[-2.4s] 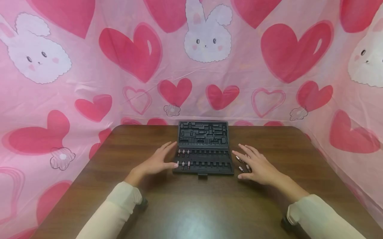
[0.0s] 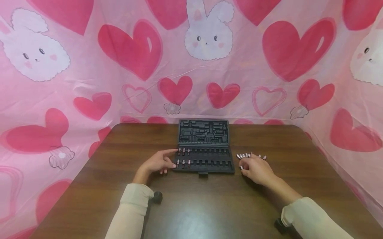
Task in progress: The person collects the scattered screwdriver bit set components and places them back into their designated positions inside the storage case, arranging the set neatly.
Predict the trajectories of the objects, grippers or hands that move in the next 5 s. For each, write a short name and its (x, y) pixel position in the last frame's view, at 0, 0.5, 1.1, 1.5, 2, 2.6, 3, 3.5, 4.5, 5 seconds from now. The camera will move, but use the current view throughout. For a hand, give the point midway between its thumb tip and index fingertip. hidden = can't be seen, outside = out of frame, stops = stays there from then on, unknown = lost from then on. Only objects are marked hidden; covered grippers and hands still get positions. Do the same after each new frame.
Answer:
silver bit socket: (242, 168) (236, 162) (231, 160) (231, 161) (229, 162) stops
right hand: (242, 170) (236, 165) (232, 163) (230, 163) (230, 162) (230, 161) (231, 160) (240, 157) (245, 165) (243, 167)

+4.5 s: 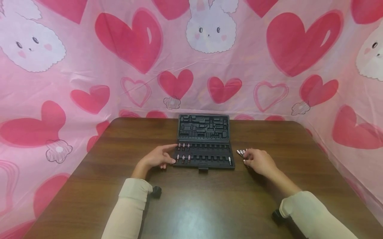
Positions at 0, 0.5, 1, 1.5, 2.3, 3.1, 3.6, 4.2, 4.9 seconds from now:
silver bit socket: hidden (244, 161) (242, 158) (237, 157) (227, 157) (224, 158) stops
right hand: (246, 161) (244, 163) (243, 161) (238, 159) (226, 159) (224, 159) (224, 158) (224, 158) (228, 157)

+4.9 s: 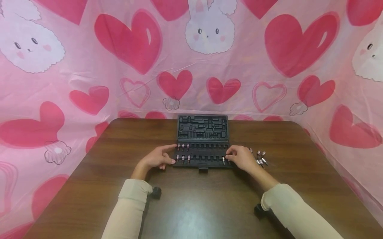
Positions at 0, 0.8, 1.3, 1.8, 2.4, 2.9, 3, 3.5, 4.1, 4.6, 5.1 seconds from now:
silver bit socket: hidden hidden hidden hidden (247, 161) (247, 161) (246, 161) (240, 157) (232, 155) (226, 154) (219, 156)
right hand: (227, 157) (240, 156) (248, 159) (249, 162) (247, 164) (247, 164) (247, 164) (240, 159) (232, 157) (225, 157) (219, 158)

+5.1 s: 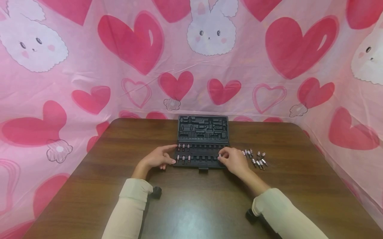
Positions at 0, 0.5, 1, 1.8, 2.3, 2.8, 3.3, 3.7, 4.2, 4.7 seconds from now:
right hand: (219, 158) (217, 159) (217, 159) (218, 158) (218, 157) (219, 158) (218, 157) (220, 158) (228, 160) (242, 159)

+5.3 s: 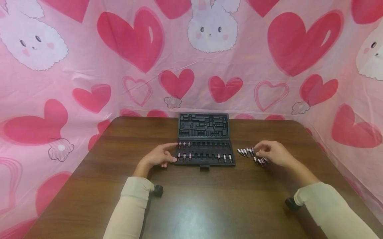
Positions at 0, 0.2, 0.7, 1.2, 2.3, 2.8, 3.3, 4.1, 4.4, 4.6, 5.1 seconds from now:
silver bit socket: (266, 159) (266, 159) (266, 159) (265, 159) (262, 156) (246, 155) (234, 153) (217, 153) (213, 154) (213, 155) (213, 157)
right hand: (258, 153) (261, 154) (266, 158) (266, 161) (264, 158) (247, 156) (235, 153) (217, 154) (214, 156) stops

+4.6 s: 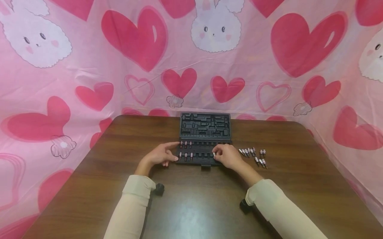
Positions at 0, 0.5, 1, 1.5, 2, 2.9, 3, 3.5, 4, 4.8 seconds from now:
right hand: (214, 156) (214, 156) (214, 155) (213, 154) (220, 152) (247, 150) (250, 150) (261, 154) (265, 161) (265, 162)

